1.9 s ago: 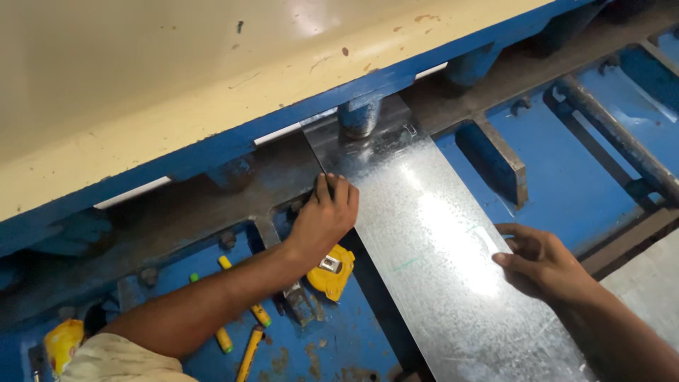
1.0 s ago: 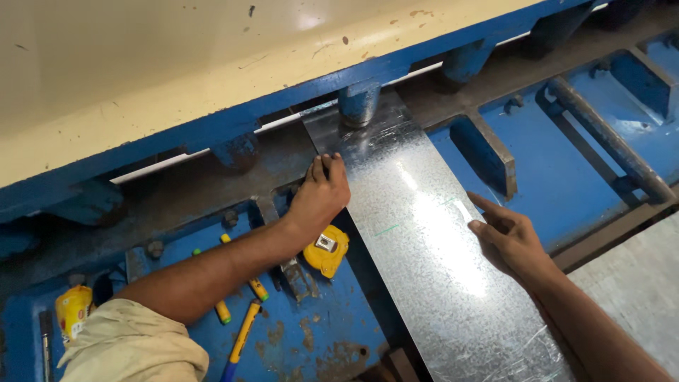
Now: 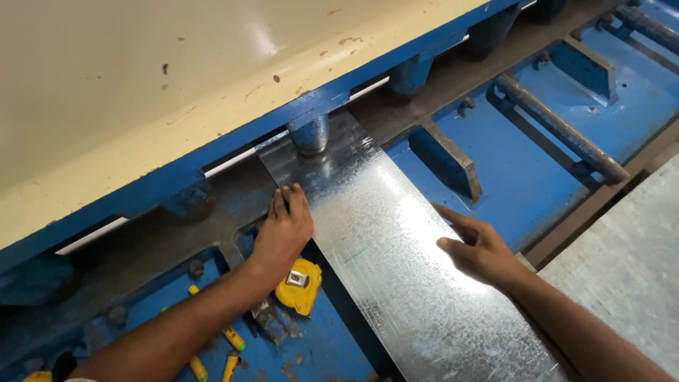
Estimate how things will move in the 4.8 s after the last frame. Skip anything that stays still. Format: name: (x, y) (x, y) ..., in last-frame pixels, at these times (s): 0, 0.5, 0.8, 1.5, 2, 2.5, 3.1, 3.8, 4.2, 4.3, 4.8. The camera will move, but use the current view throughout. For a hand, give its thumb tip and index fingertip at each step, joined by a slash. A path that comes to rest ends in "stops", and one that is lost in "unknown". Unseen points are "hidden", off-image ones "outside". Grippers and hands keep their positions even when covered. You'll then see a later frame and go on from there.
right hand: (440, 241)/(435, 207) (440, 241)/(435, 211) (444, 239)/(438, 212) (440, 239)/(436, 211) (442, 239)/(435, 210) (447, 243)/(443, 214) (449, 242)/(448, 216) (446, 244)/(443, 215) stops

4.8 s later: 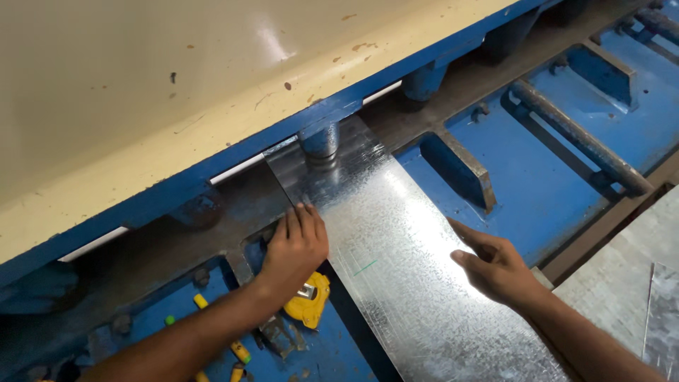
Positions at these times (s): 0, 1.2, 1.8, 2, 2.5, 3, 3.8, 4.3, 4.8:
galvanized metal sheet: (410, 263) (405, 262) (404, 275) (406, 276) (410, 264) (411, 261) (405, 262) stops
left hand: (306, 225)/(305, 204) (303, 225)/(307, 209) (309, 227)/(313, 209) (320, 234)/(324, 218) (326, 227)/(320, 227) (311, 223)/(310, 200) (301, 220)/(301, 198) stops
right hand: (457, 253)/(454, 221) (447, 251)/(445, 219) (422, 222)/(429, 184) (392, 174)/(409, 146) (495, 256)/(487, 237) (467, 257)/(463, 230) (460, 253)/(452, 224) stops

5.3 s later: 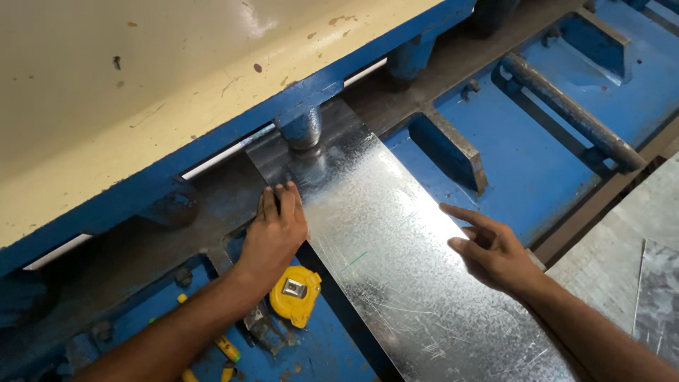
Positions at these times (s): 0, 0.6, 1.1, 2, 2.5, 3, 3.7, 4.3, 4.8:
galvanized metal sheet: (397, 253) (398, 249) (398, 248) (397, 255) (398, 256) (395, 248) (396, 249) (396, 258) (385, 264)
left hand: (284, 205)/(287, 182) (287, 210)/(286, 185) (284, 208)/(286, 186) (286, 211)/(284, 187) (285, 211)/(283, 188) (288, 220)/(286, 199) (282, 219)/(288, 196) (285, 224)/(286, 202) (288, 221)/(292, 200)
right hand: (453, 240)/(442, 209) (451, 242)/(445, 212) (454, 242)/(445, 211) (448, 242)/(439, 212) (447, 244)/(440, 214) (447, 243)/(439, 215) (451, 243)/(440, 211) (447, 244)/(437, 213) (430, 234)/(431, 196)

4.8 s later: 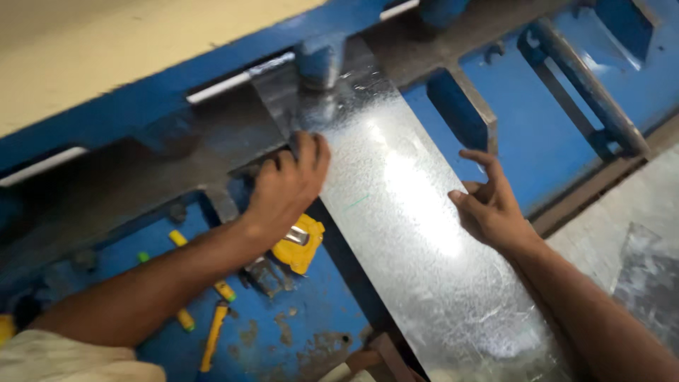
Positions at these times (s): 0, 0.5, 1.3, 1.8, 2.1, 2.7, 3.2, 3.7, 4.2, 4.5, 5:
galvanized metal sheet: (401, 218) (407, 210) (404, 202) (406, 203) (405, 206) (403, 212) (405, 211) (404, 207) stops
left hand: (303, 159)/(310, 136) (324, 165)/(322, 153) (303, 149)/(300, 136) (300, 146)/(299, 139) (298, 144)/(298, 141) (291, 152)/(289, 144) (289, 148)/(293, 141) (294, 149)/(289, 140) (292, 151)/(293, 125) stops
right hand: (450, 192)/(456, 153) (464, 138)/(469, 118) (458, 214)/(460, 168) (464, 212)/(461, 172) (463, 215)/(460, 173) (454, 214)/(450, 169) (453, 213)/(451, 169) stops

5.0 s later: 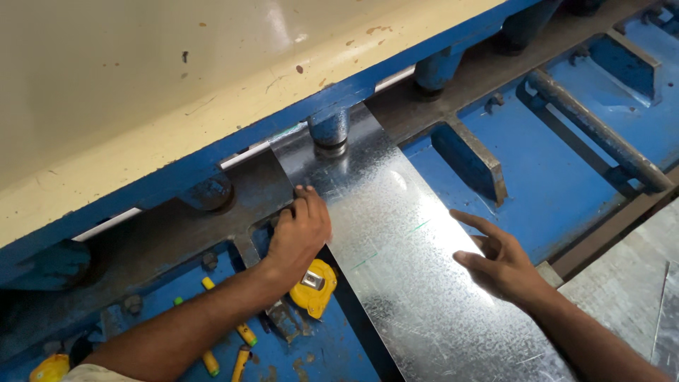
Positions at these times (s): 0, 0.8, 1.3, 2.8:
galvanized metal sheet: (410, 251) (387, 231) (367, 212) (360, 199)
left hand: (306, 209)/(307, 186) (317, 215)/(325, 191) (330, 224)/(327, 215) (317, 218)/(322, 198)
right hand: (457, 254)/(452, 216) (413, 172)/(424, 141) (462, 282)/(441, 228) (426, 250)/(427, 213)

